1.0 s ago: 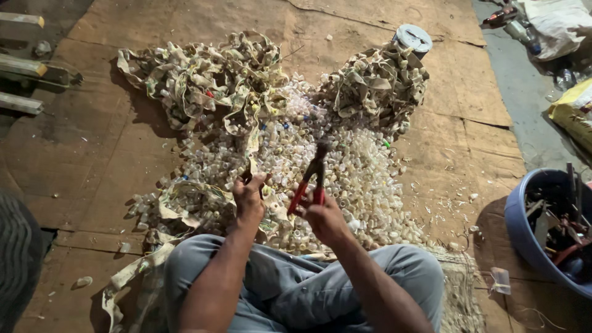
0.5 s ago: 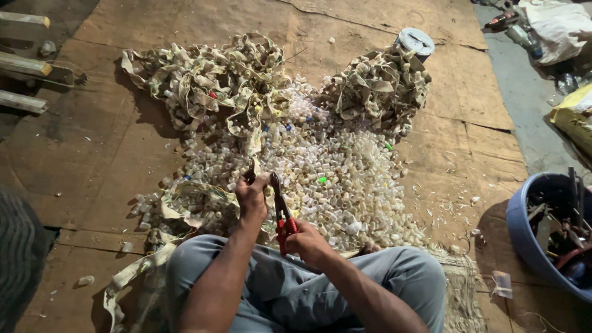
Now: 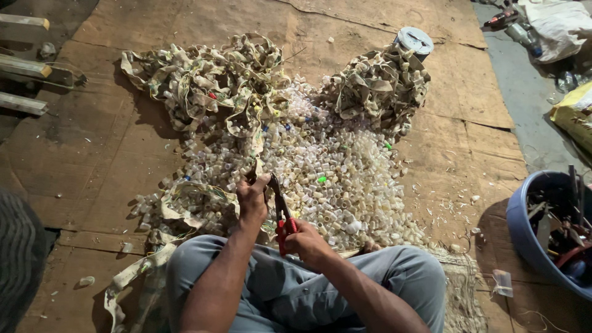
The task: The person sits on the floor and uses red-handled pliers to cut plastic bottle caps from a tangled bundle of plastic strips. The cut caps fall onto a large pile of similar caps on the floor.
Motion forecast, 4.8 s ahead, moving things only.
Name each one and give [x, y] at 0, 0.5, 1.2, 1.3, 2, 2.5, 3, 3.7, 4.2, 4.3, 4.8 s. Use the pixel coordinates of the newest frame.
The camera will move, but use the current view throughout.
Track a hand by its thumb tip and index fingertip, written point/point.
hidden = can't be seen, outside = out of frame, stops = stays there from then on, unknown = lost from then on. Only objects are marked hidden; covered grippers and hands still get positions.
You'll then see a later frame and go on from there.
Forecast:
red-handled pliers: [282, 211] [282, 210] [280, 210] [279, 209] [298, 199] [313, 194] [306, 198] [297, 218] [297, 218] [297, 218] [297, 209]
long beige strip with caps: [258, 168] [259, 168] [254, 167] [253, 167] [259, 166] [267, 177] [271, 175] [284, 184] [279, 185] [273, 182] [261, 179]
left hand: [266, 176]/[260, 172] [266, 176]/[260, 170] [261, 174]/[256, 171] [260, 172]/[256, 169] [254, 170]/[258, 168] [263, 180]/[268, 183] [271, 181]/[266, 190] [289, 195]/[286, 185] [287, 195]/[284, 189] [283, 191]/[283, 190] [274, 186]/[271, 186]
right hand: [285, 243]/[279, 231] [278, 234]/[277, 226] [277, 221]/[280, 234] [275, 226]/[279, 237] [292, 215]/[295, 224] [304, 216]/[305, 210] [304, 218]/[304, 213] [294, 201]/[294, 203] [311, 187]/[304, 192] [317, 186]/[311, 191] [301, 213]/[303, 219]

